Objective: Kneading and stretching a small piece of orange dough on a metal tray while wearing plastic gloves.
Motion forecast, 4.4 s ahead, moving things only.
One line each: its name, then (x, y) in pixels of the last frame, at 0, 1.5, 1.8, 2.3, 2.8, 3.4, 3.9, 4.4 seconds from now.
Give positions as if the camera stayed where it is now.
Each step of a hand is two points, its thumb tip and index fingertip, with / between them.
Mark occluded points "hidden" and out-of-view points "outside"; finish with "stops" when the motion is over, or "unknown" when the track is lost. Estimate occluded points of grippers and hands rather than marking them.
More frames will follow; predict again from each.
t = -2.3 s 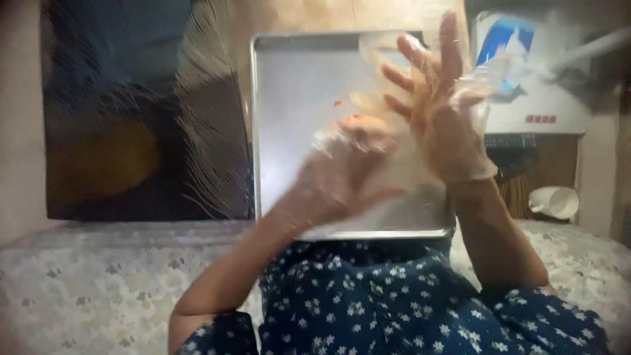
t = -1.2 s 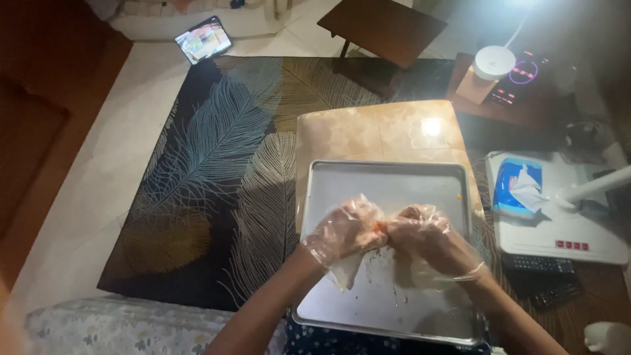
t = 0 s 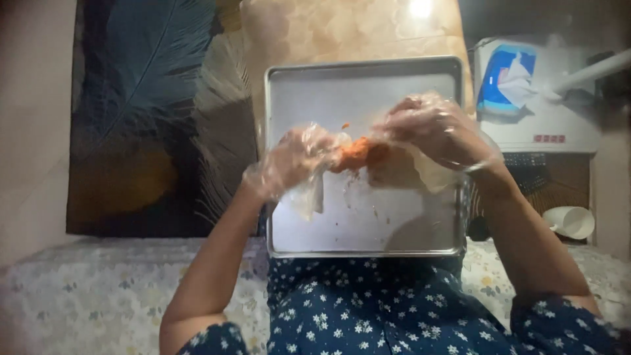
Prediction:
orange dough: (358, 154) (359, 153) (361, 152) (352, 152) (340, 153) (356, 156) (375, 128) (364, 173)
left hand: (318, 160)/(338, 155) (353, 169)/(356, 147) (364, 161)/(355, 150) (303, 156)/(302, 131) (302, 136)/(300, 128) (302, 139)/(314, 129) (301, 138)/(313, 130) (372, 204)/(363, 151)
right hand: (407, 139)/(387, 127) (367, 160)/(366, 151) (368, 156)/(373, 150) (344, 162)/(342, 124) (327, 193)/(323, 175) (342, 181)/(357, 175) (390, 157)/(377, 152) (358, 186)/(354, 168)

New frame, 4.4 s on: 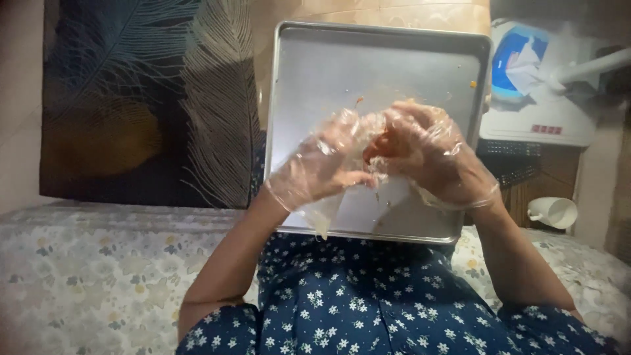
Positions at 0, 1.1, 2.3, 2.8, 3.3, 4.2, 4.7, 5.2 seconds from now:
orange dough: (381, 146) (388, 120) (375, 118) (358, 118) (373, 123) (376, 113) (373, 114) (370, 124)
left hand: (379, 180)/(374, 124) (290, 127)/(327, 97) (360, 137)/(352, 99) (366, 129)/(357, 118) (354, 135)/(355, 117) (323, 90)/(353, 98) (341, 102)/(362, 90) (353, 140)/(365, 109)
right hand: (373, 159)/(370, 139) (451, 103)/(443, 88) (392, 142)/(400, 77) (367, 112)/(364, 106) (393, 128)/(390, 89) (417, 125)/(399, 71) (375, 103)/(376, 103) (457, 133)/(409, 110)

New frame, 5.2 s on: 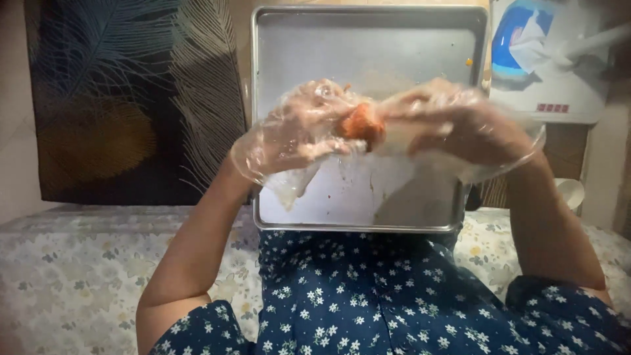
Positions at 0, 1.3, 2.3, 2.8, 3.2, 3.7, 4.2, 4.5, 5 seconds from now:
orange dough: (363, 123) (358, 122) (359, 115) (357, 127) (353, 117) (356, 115) (354, 116) (337, 126) (355, 147)
left hand: (346, 141)/(357, 108) (326, 117)/(341, 109) (298, 111)/(308, 100) (344, 138)/(338, 134) (343, 127)/(335, 114) (334, 139)/(328, 128) (312, 131)/(342, 97) (302, 112)/(290, 103) (303, 94)/(290, 87)
right hand: (454, 135)/(403, 109) (365, 135)/(363, 101) (413, 93)/(400, 83) (359, 143)/(357, 133) (357, 134)/(350, 117) (371, 145)/(363, 98) (381, 114)/(372, 60) (320, 157)/(334, 124) (341, 167)/(354, 149)

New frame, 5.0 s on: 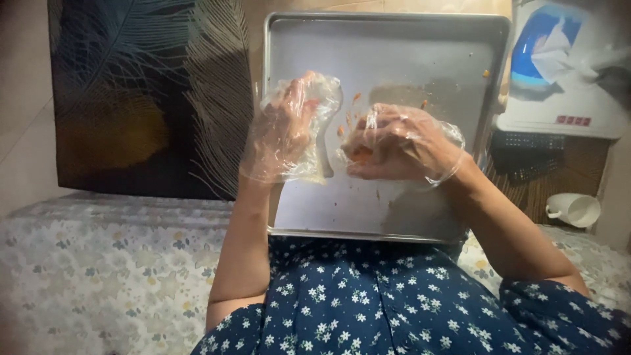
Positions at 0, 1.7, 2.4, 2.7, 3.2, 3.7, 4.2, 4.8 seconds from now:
orange dough: (364, 153) (376, 124) (372, 134) (372, 138) (369, 128) (370, 129) stops
left hand: (313, 96)/(301, 87) (366, 109)/(375, 107) (371, 133)/(367, 122) (355, 141)/(363, 122) (353, 161)/(355, 126) (359, 130)/(370, 118) (354, 156)/(360, 124) (357, 118)/(356, 122)
right hand: (348, 173)/(363, 154) (391, 154)/(393, 147) (386, 144)/(370, 126) (376, 131)/(361, 122) (389, 144)/(383, 105) (378, 136)/(375, 130) (381, 151)/(379, 100) (372, 137)/(374, 113)

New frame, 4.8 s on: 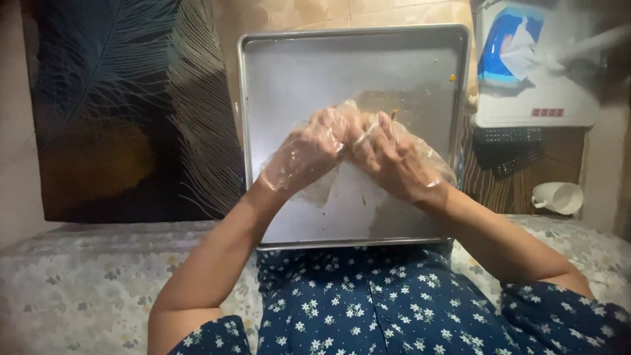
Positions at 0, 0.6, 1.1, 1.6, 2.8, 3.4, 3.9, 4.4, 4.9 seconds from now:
orange dough: (353, 140) (351, 136) (347, 129) (347, 135) (352, 134) (343, 133) (338, 151) stops
left hand: (335, 130)/(335, 134) (315, 134)/(315, 119) (334, 135)/(336, 134) (289, 112)/(299, 112) (276, 131)/(280, 127) (341, 142)/(338, 129) (411, 205)/(404, 162) (360, 168)/(367, 137) (412, 182)/(446, 185)
right hand: (352, 148)/(351, 125) (380, 144)/(356, 116) (362, 137)/(353, 123) (414, 146)/(369, 118) (433, 159)/(390, 113) (349, 134)/(343, 134) (477, 117)/(432, 41) (465, 122)/(422, 55) (333, 147)/(329, 84)

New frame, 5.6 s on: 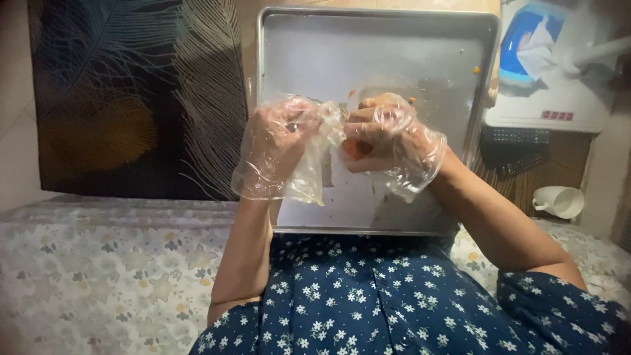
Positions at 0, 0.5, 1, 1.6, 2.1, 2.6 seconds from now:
orange dough: (359, 144) (378, 128) (363, 117) stops
left hand: (317, 113)/(308, 124) (325, 120)/(344, 107) (365, 133)/(365, 120) (348, 136)/(351, 115) (357, 128)/(352, 118) (307, 97)/(346, 118)
right hand: (349, 151)/(362, 145) (386, 135)/(371, 129) (375, 128)/(355, 115) (375, 157)/(382, 88) (362, 122)/(362, 114) (382, 135)/(379, 112)

